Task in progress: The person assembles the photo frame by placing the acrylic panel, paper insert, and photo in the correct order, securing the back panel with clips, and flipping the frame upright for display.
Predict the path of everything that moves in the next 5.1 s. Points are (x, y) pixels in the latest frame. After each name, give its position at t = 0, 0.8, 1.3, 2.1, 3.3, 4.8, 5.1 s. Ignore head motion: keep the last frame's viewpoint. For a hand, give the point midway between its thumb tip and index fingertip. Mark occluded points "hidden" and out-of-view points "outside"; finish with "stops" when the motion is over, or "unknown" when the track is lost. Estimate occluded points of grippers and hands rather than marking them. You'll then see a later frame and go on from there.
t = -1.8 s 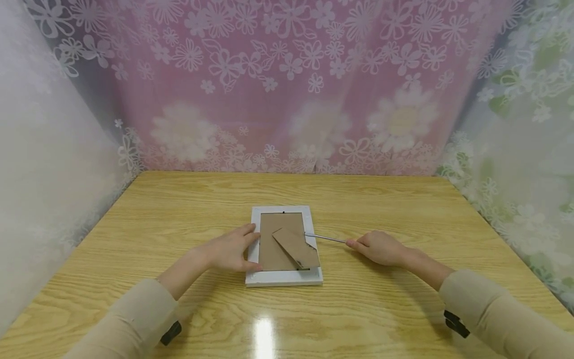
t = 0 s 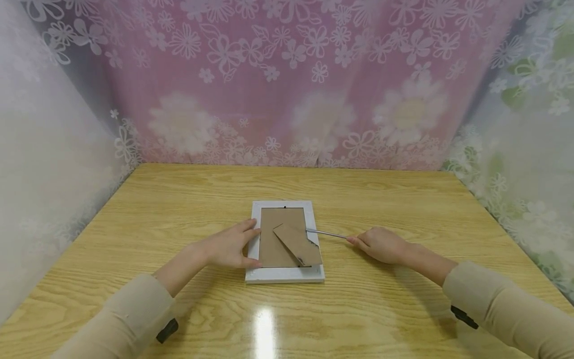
flathead screwdriver: (344, 236) (344, 236) (344, 233) (344, 226) (343, 222) (342, 233) (342, 232)
right hand: (360, 247) (363, 246) (364, 243) (365, 232) (364, 227) (356, 241) (360, 241)

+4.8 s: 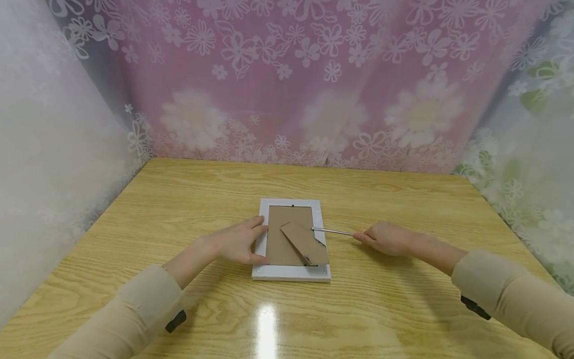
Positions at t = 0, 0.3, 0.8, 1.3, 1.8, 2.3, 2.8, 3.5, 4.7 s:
flathead screwdriver: (351, 233) (351, 232) (350, 231) (351, 230) (351, 228) (350, 224) (350, 224) (358, 218) (380, 222)
right hand: (365, 243) (369, 243) (370, 241) (370, 239) (373, 236) (371, 229) (372, 230) (369, 224) (392, 233)

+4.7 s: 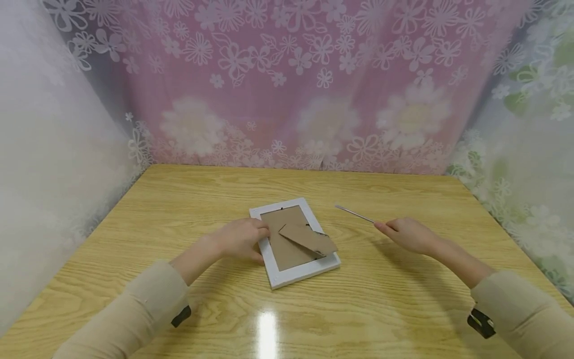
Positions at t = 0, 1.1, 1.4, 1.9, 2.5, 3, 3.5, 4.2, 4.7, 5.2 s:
flathead screwdriver: (373, 221) (377, 224) (378, 226) (373, 235) (366, 237) (363, 237) stops
left hand: (273, 250) (281, 261) (285, 258) (289, 256) (292, 259) (285, 252) (282, 253) stops
right hand: (385, 232) (392, 236) (388, 235) (385, 245) (382, 247) (378, 247) stops

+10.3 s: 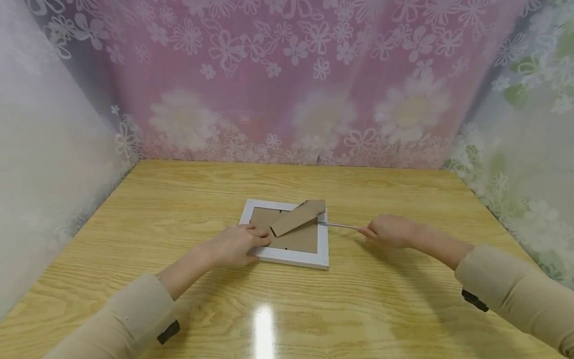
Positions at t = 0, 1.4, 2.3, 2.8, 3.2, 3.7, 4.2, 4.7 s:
flathead screwdriver: (356, 227) (352, 214) (355, 215) (359, 218) (367, 215) (372, 225) (373, 229) (371, 233)
left hand: (271, 249) (272, 249) (272, 250) (271, 249) (263, 246) (253, 241) (257, 247) (266, 263)
right hand: (372, 238) (371, 219) (374, 223) (380, 224) (387, 224) (392, 232) (392, 237) (389, 240)

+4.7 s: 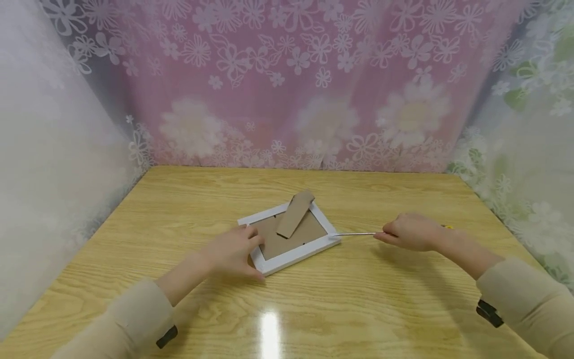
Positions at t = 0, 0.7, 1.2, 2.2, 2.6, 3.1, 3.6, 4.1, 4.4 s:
white photo frame with brown cardboard back and stand: (289, 233) (290, 232) (291, 231) (297, 235) stops
left hand: (270, 263) (280, 269) (270, 255) (289, 267) (298, 271) (293, 264) stops
right hand: (391, 241) (389, 240) (387, 242) (383, 244) (384, 244) (382, 247) (378, 248) stops

